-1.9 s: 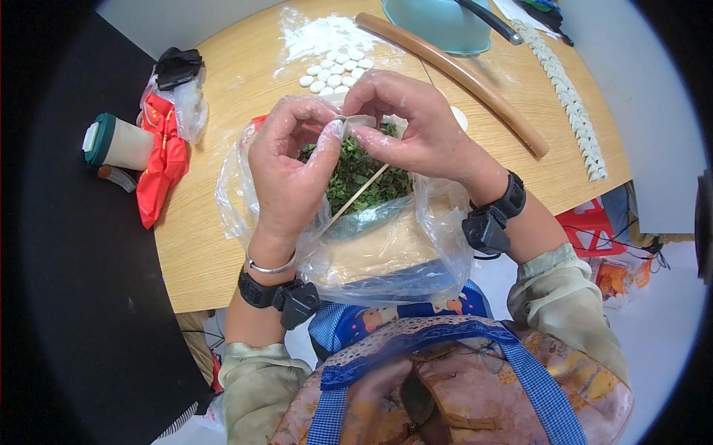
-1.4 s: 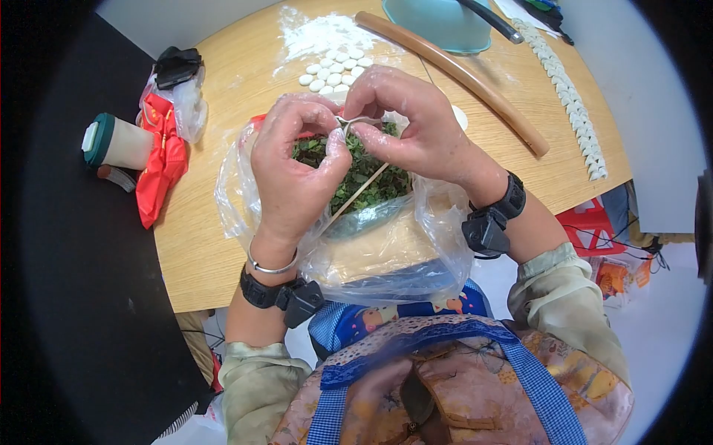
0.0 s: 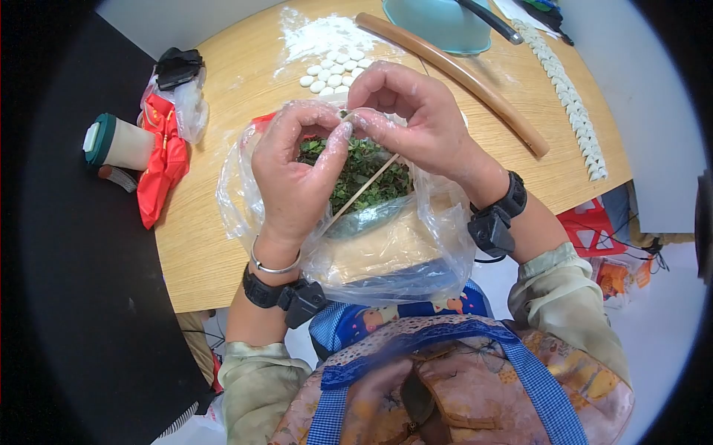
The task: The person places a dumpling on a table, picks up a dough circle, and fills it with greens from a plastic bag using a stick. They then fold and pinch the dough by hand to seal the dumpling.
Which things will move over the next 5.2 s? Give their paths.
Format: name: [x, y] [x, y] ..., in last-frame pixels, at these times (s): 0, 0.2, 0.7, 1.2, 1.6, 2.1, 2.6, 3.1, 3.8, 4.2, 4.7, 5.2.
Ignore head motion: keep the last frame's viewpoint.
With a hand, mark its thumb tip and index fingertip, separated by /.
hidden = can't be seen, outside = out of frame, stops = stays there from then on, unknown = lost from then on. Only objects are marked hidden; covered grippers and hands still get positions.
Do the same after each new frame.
left hand: [345, 132]/[336, 121] [350, 130]/[331, 111] [350, 132]/[346, 126] [352, 135]/[341, 133] [357, 134]/[343, 120] [344, 130]/[337, 124] [350, 128]/[349, 98] [334, 126]/[339, 110] [336, 127]/[339, 113] [334, 123]/[344, 114] [321, 111]/[347, 117] [339, 120]/[335, 101]
right hand: [357, 123]/[357, 109] [361, 116]/[359, 106] [365, 114]/[363, 102] [366, 110]/[363, 98] [364, 116]/[362, 105] [361, 121]/[359, 111] [360, 119]/[360, 110] [356, 123]/[355, 109] [355, 124]/[351, 107] [356, 117]/[354, 108] [359, 106]/[369, 122] [365, 101]/[373, 117]

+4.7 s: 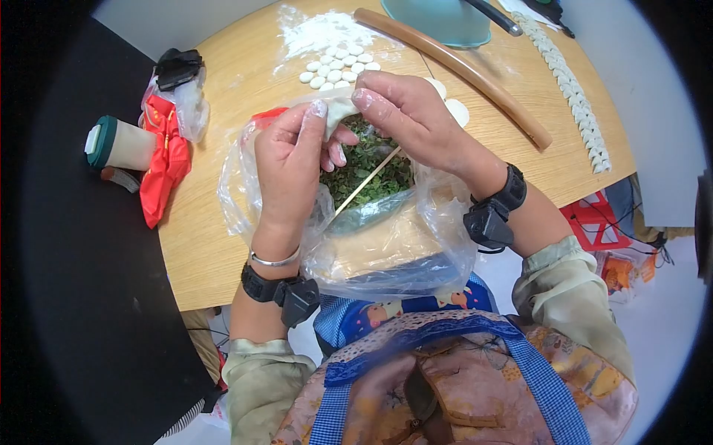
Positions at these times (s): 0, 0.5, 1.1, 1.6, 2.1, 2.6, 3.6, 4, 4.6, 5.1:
white dumpling with green filling: [339, 111] [337, 107] [350, 121] [359, 127] [363, 131] [375, 156] [359, 130] [339, 119] [332, 103] [338, 108]
left hand: [319, 106]/[346, 111] [337, 114]/[334, 95] [347, 126]/[347, 106] [357, 133]/[367, 114] [359, 133]/[369, 117] [370, 147]/[379, 137] [350, 126]/[361, 116] [338, 114]/[346, 105] [320, 106]/[327, 95] [338, 123]/[334, 91]
right hand: [356, 99]/[368, 115] [363, 94]/[372, 110] [359, 114]/[372, 117] [363, 100]/[374, 117] [360, 104]/[372, 119] [356, 116]/[375, 133] [357, 107]/[371, 120] [354, 107]/[362, 117] [352, 111]/[361, 116] [354, 115]/[361, 113]

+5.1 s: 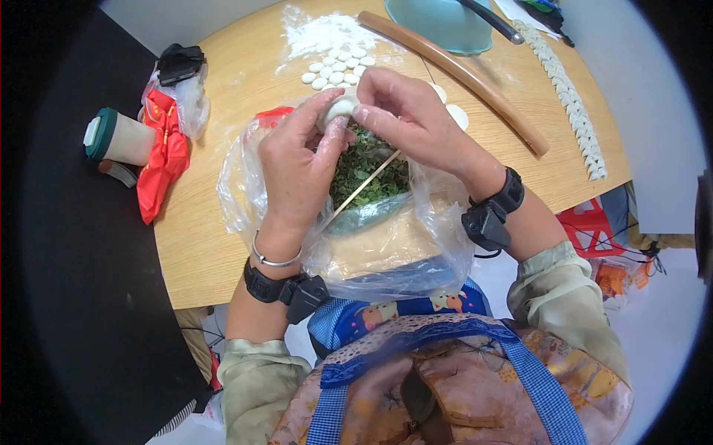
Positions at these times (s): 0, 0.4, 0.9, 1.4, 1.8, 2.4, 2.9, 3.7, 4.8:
white dumpling with green filling: [342, 109] [349, 108] [355, 103] [421, 67] [595, 183] [639, 152] [605, 133] [558, 68] [506, 18]
left hand: [342, 123]/[339, 92] [344, 127]/[331, 80] [338, 117]/[335, 108] [338, 114]/[340, 119] [348, 118]/[347, 126] [345, 117]/[346, 128] [345, 125]/[346, 131] [349, 129]/[348, 136] [343, 139]/[340, 139]
right hand: [358, 116]/[365, 115] [359, 122]/[353, 100] [363, 111]/[361, 92] [435, 80]/[446, 60] [590, 183]/[596, 177] [633, 150]/[635, 149] [598, 131]/[601, 129] [554, 70]/[556, 67] [504, 18]/[503, 12]

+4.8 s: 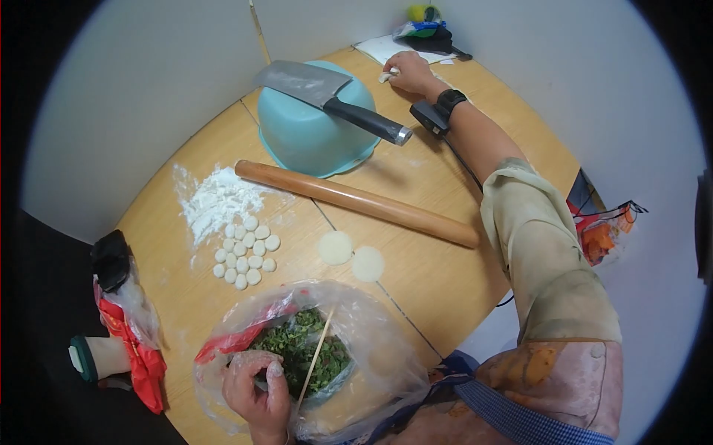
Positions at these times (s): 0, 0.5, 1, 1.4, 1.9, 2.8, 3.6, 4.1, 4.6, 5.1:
round dough wrapper: [368, 264] [368, 264] [368, 264] [368, 264] [368, 264] [344, 302] [243, 349] stops
left hand: [270, 362]/[268, 363] [269, 360]/[270, 362] [271, 360]/[271, 362] [274, 362]/[271, 362] [266, 361]/[267, 361] [256, 364]/[257, 352] [232, 357]/[237, 334] [228, 358]/[234, 335] unknown
right hand: [386, 76]/[383, 69] [389, 77]/[387, 72] [388, 76]/[386, 70] [407, 58]/[404, 48] [437, 182]/[428, 166] [350, 295]/[348, 286] [304, 350]/[299, 342] [298, 350]/[287, 340] [300, 355]/[282, 345] [285, 342]/[279, 336]

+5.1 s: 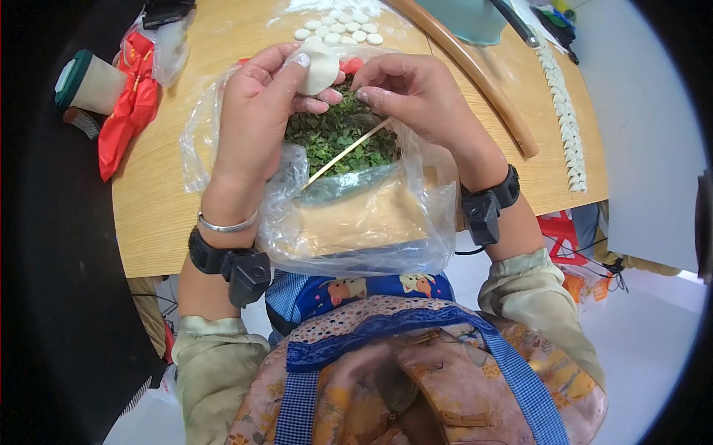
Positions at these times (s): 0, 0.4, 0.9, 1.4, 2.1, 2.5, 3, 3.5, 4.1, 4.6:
round dough wrapper: [316, 68] [341, 95] [340, 92] [341, 88] [320, 72] [327, 78] [346, 96] [333, 81] stops
pinch of chopped greens: [358, 95] [362, 85] [349, 90] [344, 91] [323, 70] [331, 78] [352, 98] [338, 81] stops
left hand: [305, 57]/[324, 52] [328, 70]/[356, 77] [343, 82]/[357, 74] [340, 84]/[356, 73] [314, 62]/[334, 54] [318, 67]/[341, 67] [346, 83]/[364, 80] [331, 77]/[352, 67] [335, 73]/[355, 70] [332, 70]/[352, 68]
right hand: [360, 97]/[355, 90] [372, 82]/[365, 73] [363, 95]/[359, 78] [370, 80]/[363, 70] [360, 129]/[356, 125] [372, 108]/[369, 100] [366, 94]/[365, 85] [381, 87]/[374, 74] [375, 88]/[367, 74] [372, 94]/[369, 79]

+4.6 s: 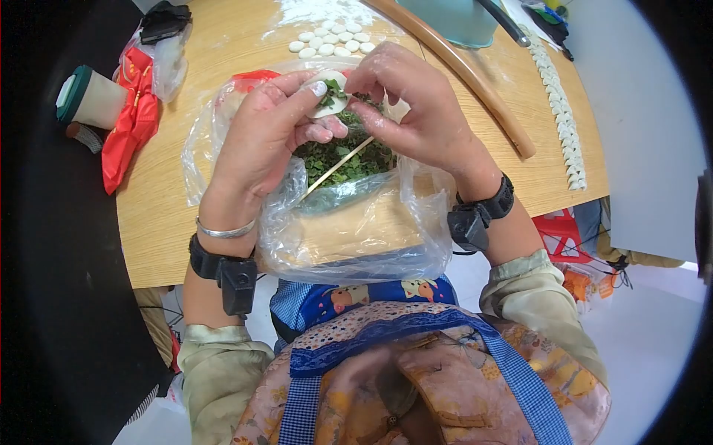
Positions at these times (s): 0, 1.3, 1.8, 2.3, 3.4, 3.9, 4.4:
left hand: [324, 84]/[343, 80] [346, 106]/[357, 83] [344, 101]/[359, 78] [344, 100]/[355, 75] [349, 106]/[358, 77] [342, 95]/[353, 77] [330, 80]/[347, 71]
right hand: [363, 105]/[359, 91] [358, 101]/[362, 86] [360, 101]/[358, 89] [364, 97]/[356, 78] [366, 105]/[364, 89] [370, 99]/[366, 83] [363, 107]/[375, 87]

